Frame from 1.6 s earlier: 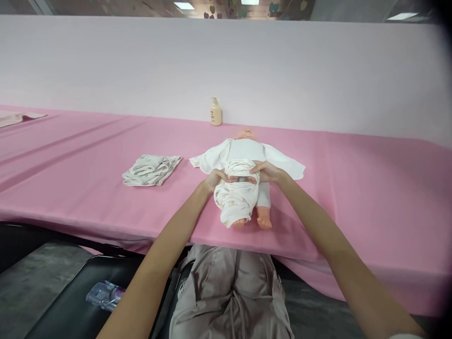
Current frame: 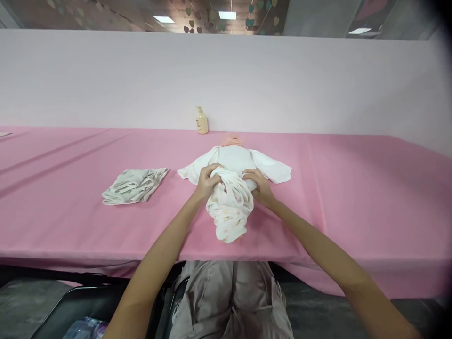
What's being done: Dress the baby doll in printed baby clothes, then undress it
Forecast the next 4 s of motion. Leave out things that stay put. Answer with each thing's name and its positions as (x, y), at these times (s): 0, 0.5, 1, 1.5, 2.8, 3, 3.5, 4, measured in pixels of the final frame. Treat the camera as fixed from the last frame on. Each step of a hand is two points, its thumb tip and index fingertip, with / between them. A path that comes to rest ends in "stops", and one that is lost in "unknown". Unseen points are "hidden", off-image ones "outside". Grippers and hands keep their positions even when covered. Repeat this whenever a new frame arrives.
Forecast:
white printed baby pants: (230, 203) (237, 204) (237, 207) (247, 198) (246, 201) (245, 203) (242, 194) (242, 193)
left hand: (223, 178)/(225, 177) (235, 184)/(234, 181) (254, 182)/(249, 184) (269, 227)/(276, 231) (235, 176)/(227, 183) (229, 175)/(224, 180) (226, 167)/(222, 171) (224, 162)/(219, 171)
right hand: (247, 183)/(242, 181) (247, 180)/(244, 177) (255, 174)/(252, 178) (258, 174)/(259, 175) (259, 172)/(262, 174) (255, 176)/(259, 179) (248, 162)/(253, 165) (248, 159)/(254, 164)

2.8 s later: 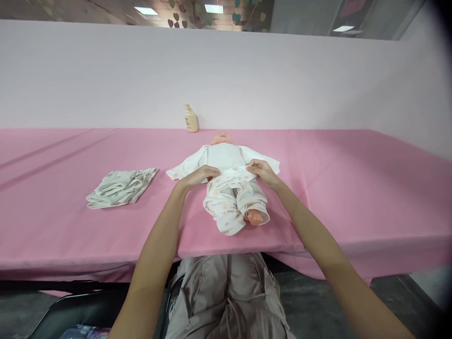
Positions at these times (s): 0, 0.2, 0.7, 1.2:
left hand: (223, 174)/(216, 181) (217, 173)/(213, 178) (215, 166)/(211, 170) (213, 161)/(208, 170)
right hand: (246, 169)/(249, 171) (243, 173)/(247, 176) (237, 160)/(242, 163) (237, 157)/(243, 161)

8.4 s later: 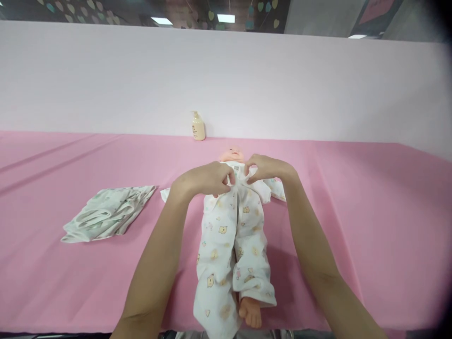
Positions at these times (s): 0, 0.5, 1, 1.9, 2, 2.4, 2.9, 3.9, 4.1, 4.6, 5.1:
left hand: (225, 191)/(231, 187) (227, 160)/(230, 160) (232, 164)/(232, 167) (232, 164)/(234, 164) (232, 164)/(234, 164) (231, 167)/(232, 165) (233, 165)/(230, 161) (230, 180)/(234, 180) (233, 179)/(234, 180) (235, 177)/(234, 177) (231, 179)/(228, 172)
right hand: (250, 183)/(248, 178) (243, 176)/(240, 176) (235, 162)/(236, 164) (242, 165)/(239, 166) (241, 162)/(239, 165) (237, 164)/(237, 168) (235, 167)/(235, 168) (240, 181)/(245, 182) (237, 182)/(245, 183) (241, 177)/(239, 179) (236, 177)/(235, 177)

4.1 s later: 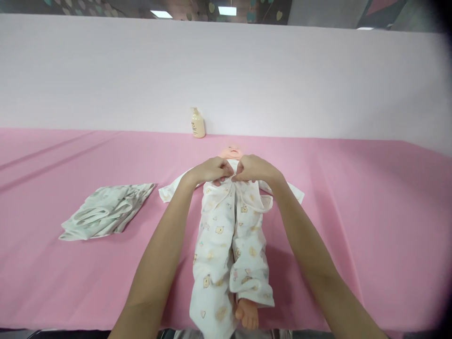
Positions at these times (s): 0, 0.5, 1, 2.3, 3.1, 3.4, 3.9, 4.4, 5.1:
left hand: (231, 177)/(233, 179) (233, 175)/(233, 175) (229, 177)/(227, 170) (230, 176)/(229, 163) (234, 174)/(226, 168) (232, 175)/(225, 168) (228, 194)/(228, 192) (227, 185)/(229, 184) (229, 187)/(233, 184)
right hand: (236, 181)/(244, 181) (240, 176)/(238, 178) (234, 176)/(233, 176) (236, 178)/(235, 167) (237, 174)/(242, 163) (234, 172)/(241, 165) (241, 198)/(251, 194) (238, 181)/(236, 185) (245, 180)/(234, 185)

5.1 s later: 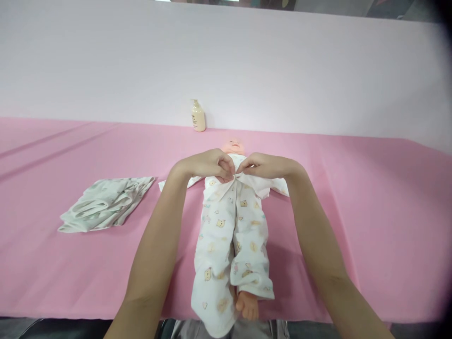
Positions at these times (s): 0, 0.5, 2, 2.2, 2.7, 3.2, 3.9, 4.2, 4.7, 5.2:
left hand: (231, 181)/(234, 179) (228, 179)/(231, 168) (226, 181)/(233, 165) (226, 179)/(231, 163) (227, 176)/(234, 166) (225, 180)/(231, 167) (223, 181)/(230, 170) (225, 181)/(229, 167) (226, 177)/(228, 164) (227, 180)/(224, 166)
right hand: (247, 175)/(235, 179) (241, 176)/(236, 178) (240, 180)/(236, 185) (240, 180)/(238, 186) (230, 177)/(231, 177) (231, 179)/(229, 178) (234, 181)/(234, 186) stops

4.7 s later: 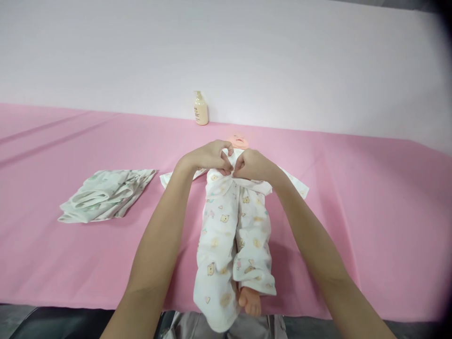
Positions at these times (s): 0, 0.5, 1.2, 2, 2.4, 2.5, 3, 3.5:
left hand: (231, 172)/(232, 159) (231, 175)/(228, 161) (227, 176)/(225, 163) (229, 175)/(228, 165) (229, 174)/(226, 165) (230, 174)/(228, 165) (227, 175)/(229, 171) (221, 195)/(226, 189)
right hand: (240, 176)/(238, 178) (239, 176)/(238, 178) (239, 173)/(237, 175) (239, 174)/(236, 178) (235, 173)/(233, 174) (234, 173)/(233, 173) (235, 172)/(239, 176) (250, 195)/(250, 195)

